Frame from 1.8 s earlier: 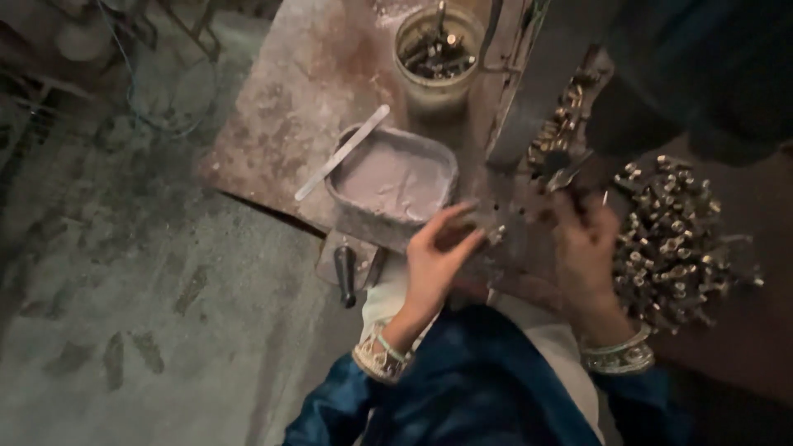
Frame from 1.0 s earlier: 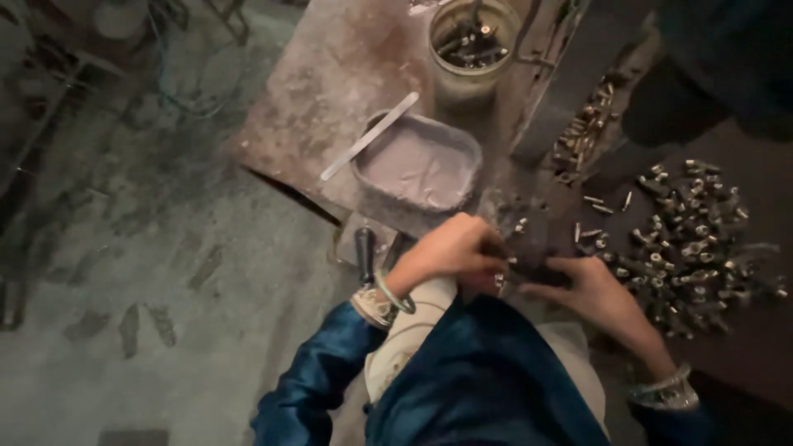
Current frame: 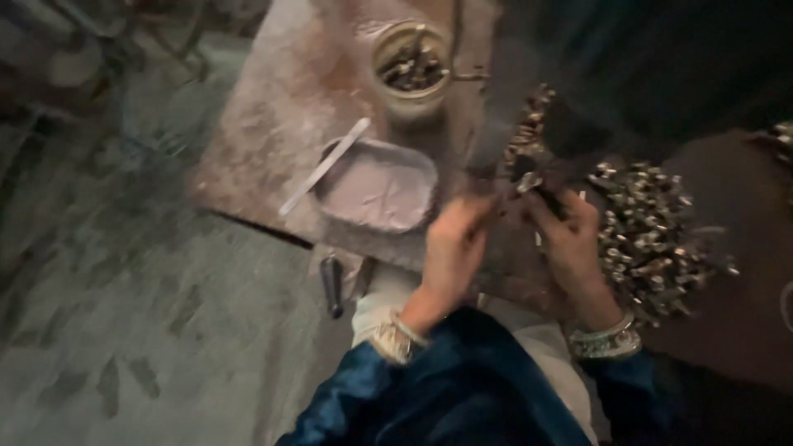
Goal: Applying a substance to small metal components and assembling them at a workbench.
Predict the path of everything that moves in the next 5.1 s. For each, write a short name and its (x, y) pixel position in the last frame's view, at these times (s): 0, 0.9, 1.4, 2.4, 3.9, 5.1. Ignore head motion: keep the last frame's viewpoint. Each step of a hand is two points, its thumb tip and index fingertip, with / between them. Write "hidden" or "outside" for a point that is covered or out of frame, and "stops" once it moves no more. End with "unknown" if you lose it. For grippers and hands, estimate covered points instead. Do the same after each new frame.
dark hand tool with metal jaws: (543, 187) (539, 171) (545, 161) (551, 182) (564, 179) (551, 184)
left hand: (501, 235)/(503, 222) (622, 219)/(602, 199) (584, 222)/(586, 217) (486, 246)/(490, 233) (420, 211)/(425, 203) (480, 232)/(487, 213)
right hand: (532, 197)/(528, 189) (525, 189)/(527, 169) (530, 176)/(528, 160) (545, 204)/(531, 187) (560, 197)/(566, 185) (550, 194)/(553, 186)

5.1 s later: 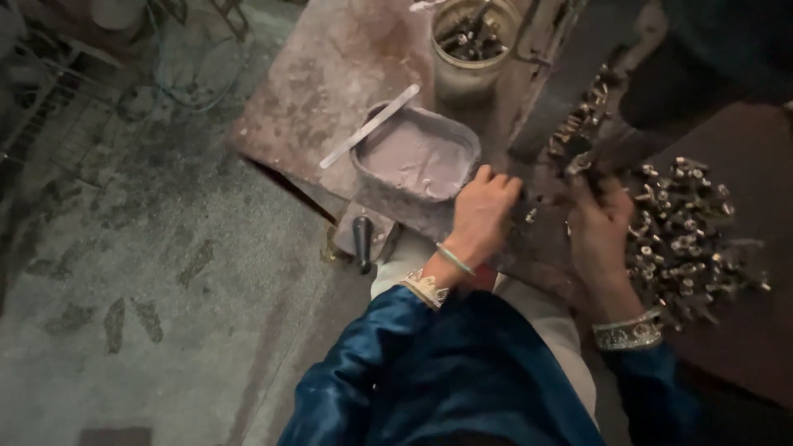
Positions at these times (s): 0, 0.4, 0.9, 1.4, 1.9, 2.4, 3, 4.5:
dark hand tool with metal jaws: (586, 168) (587, 170) (567, 201) (548, 227) (566, 181) (591, 169) (583, 169) (601, 164)
small metal sleeve: hidden hidden hidden hidden hidden hidden (593, 247) (541, 218)
left hand: (503, 211)/(514, 192) (497, 224)/(491, 199) (518, 207)/(540, 174) (486, 163)/(485, 140) (549, 197)/(552, 173) (535, 259)/(556, 237) (556, 260)/(558, 249) (475, 227)/(478, 207)
right hand: (583, 178)/(587, 171) (576, 183)/(575, 174) (560, 209)/(556, 193) (545, 256)/(544, 235) (552, 205)/(551, 191) (574, 180)/(573, 171) (581, 175)/(570, 164) (590, 188)/(603, 181)

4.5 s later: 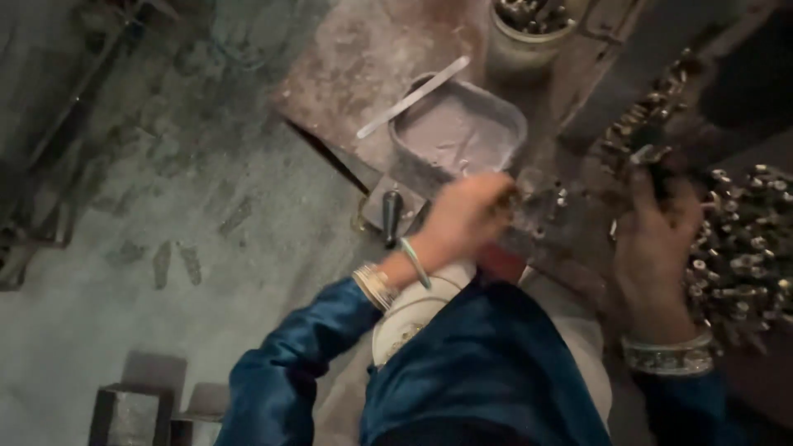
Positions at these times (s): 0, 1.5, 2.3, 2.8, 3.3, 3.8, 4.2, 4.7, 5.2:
dark hand tool with metal jaws: (653, 162) (650, 167) (651, 164) (642, 178) (620, 215) (581, 239) (591, 209) (638, 176) (629, 169)
left hand: (504, 213)/(509, 193) (533, 243)/(531, 231) (550, 201)/(551, 179) (532, 218)/(532, 191) (563, 229)/(596, 207) (526, 178)/(525, 178) (563, 221)/(570, 192) (562, 201)/(579, 175) (624, 262)/(625, 243)
right hand: (635, 186)/(652, 181) (630, 180)/(638, 179) (637, 172)/(636, 165) (627, 193)/(630, 186) (607, 225)/(600, 214) (578, 275)/(577, 253) (577, 229)/(592, 212) (636, 186)/(636, 174) (627, 186)/(614, 179)

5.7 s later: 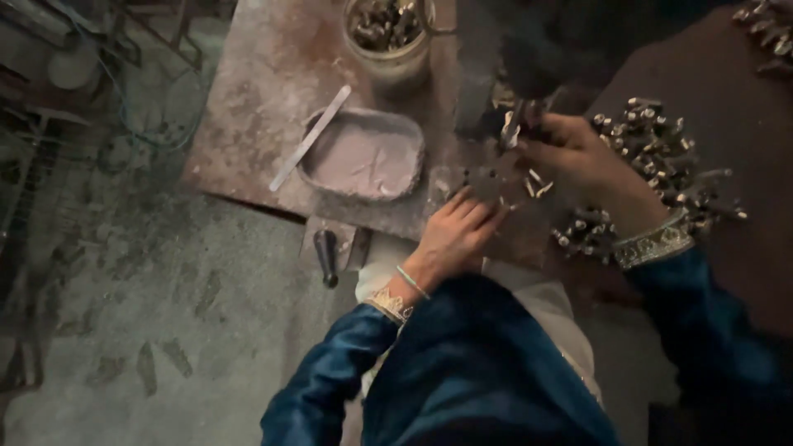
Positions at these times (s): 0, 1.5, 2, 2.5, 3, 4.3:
dark hand tool with metal jaws: (523, 126) (546, 142) (537, 129) (535, 132) (535, 129) (504, 192)
small metal sleeve: (504, 204) (473, 203) (473, 203) (473, 203) (473, 203) hidden
thin metal pin: hidden hidden (404, 176) (455, 225) hidden hidden
left hand: (493, 231)/(512, 199) (401, 182)/(404, 180) (390, 182)/(396, 170) (451, 243)/(449, 229) (459, 196)/(452, 181) (462, 191)/(459, 165)
right hand: (522, 150)/(508, 140) (537, 155)/(537, 154) (528, 145)/(528, 133) (529, 148)/(532, 132) (526, 146)/(524, 135) (497, 213)/(495, 201)

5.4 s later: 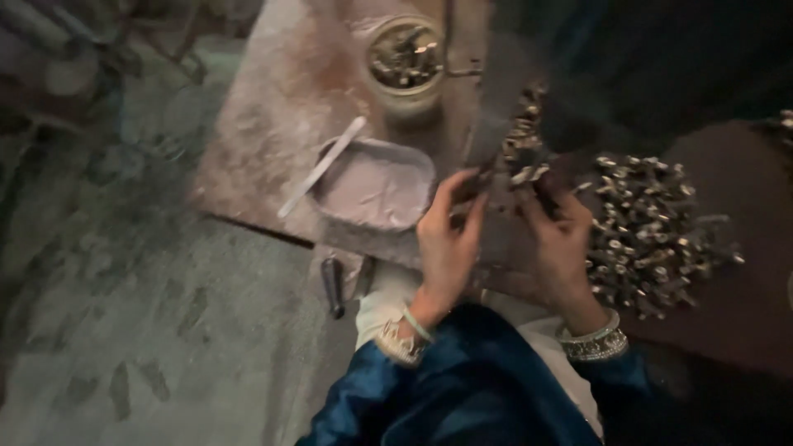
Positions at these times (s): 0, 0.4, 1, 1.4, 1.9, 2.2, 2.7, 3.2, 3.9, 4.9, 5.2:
dark hand tool with metal jaws: (539, 180) (521, 200) (527, 176) (533, 178) (530, 181) (536, 187) (550, 191) (548, 188) (537, 188) (533, 198) (552, 202)
small metal sleeve: hidden hidden (516, 284) (486, 252) (476, 247) (476, 247) (476, 247) (476, 247) (476, 247) (476, 247) hidden
thin metal pin: hidden hidden hidden (508, 236) hidden hidden hidden (437, 240) (470, 262) hidden hidden
left hand: (492, 215)/(482, 183) (557, 199)/(581, 183) (523, 294)/(530, 273) (475, 279)/(490, 242) (534, 235)/(533, 234) (515, 298)/(517, 284) (404, 230)/(406, 227) (424, 249)/(428, 238) (471, 281)/(470, 267) (453, 259)/(444, 234) (489, 232)/(484, 210)
right hand: (526, 195)/(527, 182) (545, 196)/(570, 168) (525, 197)/(513, 186) (524, 196)/(514, 183) (524, 199)/(515, 184) (529, 203)/(526, 204) (539, 203)/(537, 189) (543, 201)/(544, 188) (529, 198)/(526, 189) (521, 215)/(513, 206) (536, 219)/(535, 204)

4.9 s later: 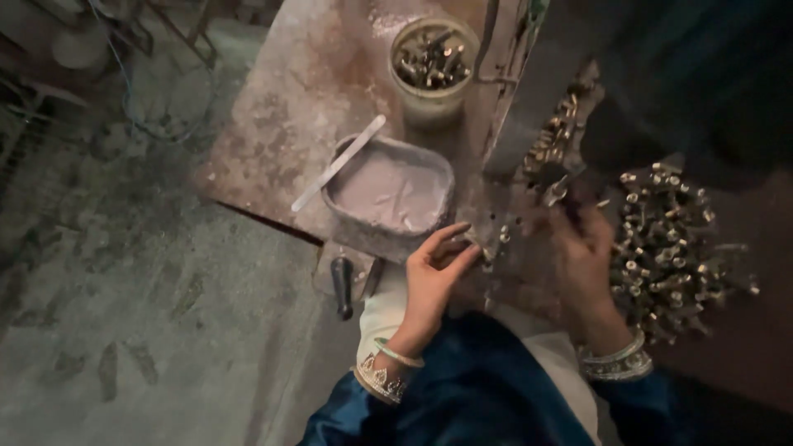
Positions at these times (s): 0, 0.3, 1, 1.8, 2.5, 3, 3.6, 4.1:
dark hand tool with metal jaws: (566, 193) (577, 200) (526, 237) (567, 189) (547, 196) (562, 190) (566, 182) (573, 195)
left hand: (476, 249)/(468, 223) (539, 221)/(549, 195) (463, 215)/(470, 200) (516, 196)/(509, 166) (568, 276)/(568, 264) (516, 302)/(536, 267) (572, 260)/(570, 258) (416, 225)/(424, 215)
right hand: (551, 210)/(544, 200) (559, 216)/(559, 201) (538, 268)/(535, 244) (556, 202)/(553, 193) (536, 208)/(534, 188) (554, 209)/(538, 192) (552, 205)/(539, 192) (563, 212)/(561, 210)

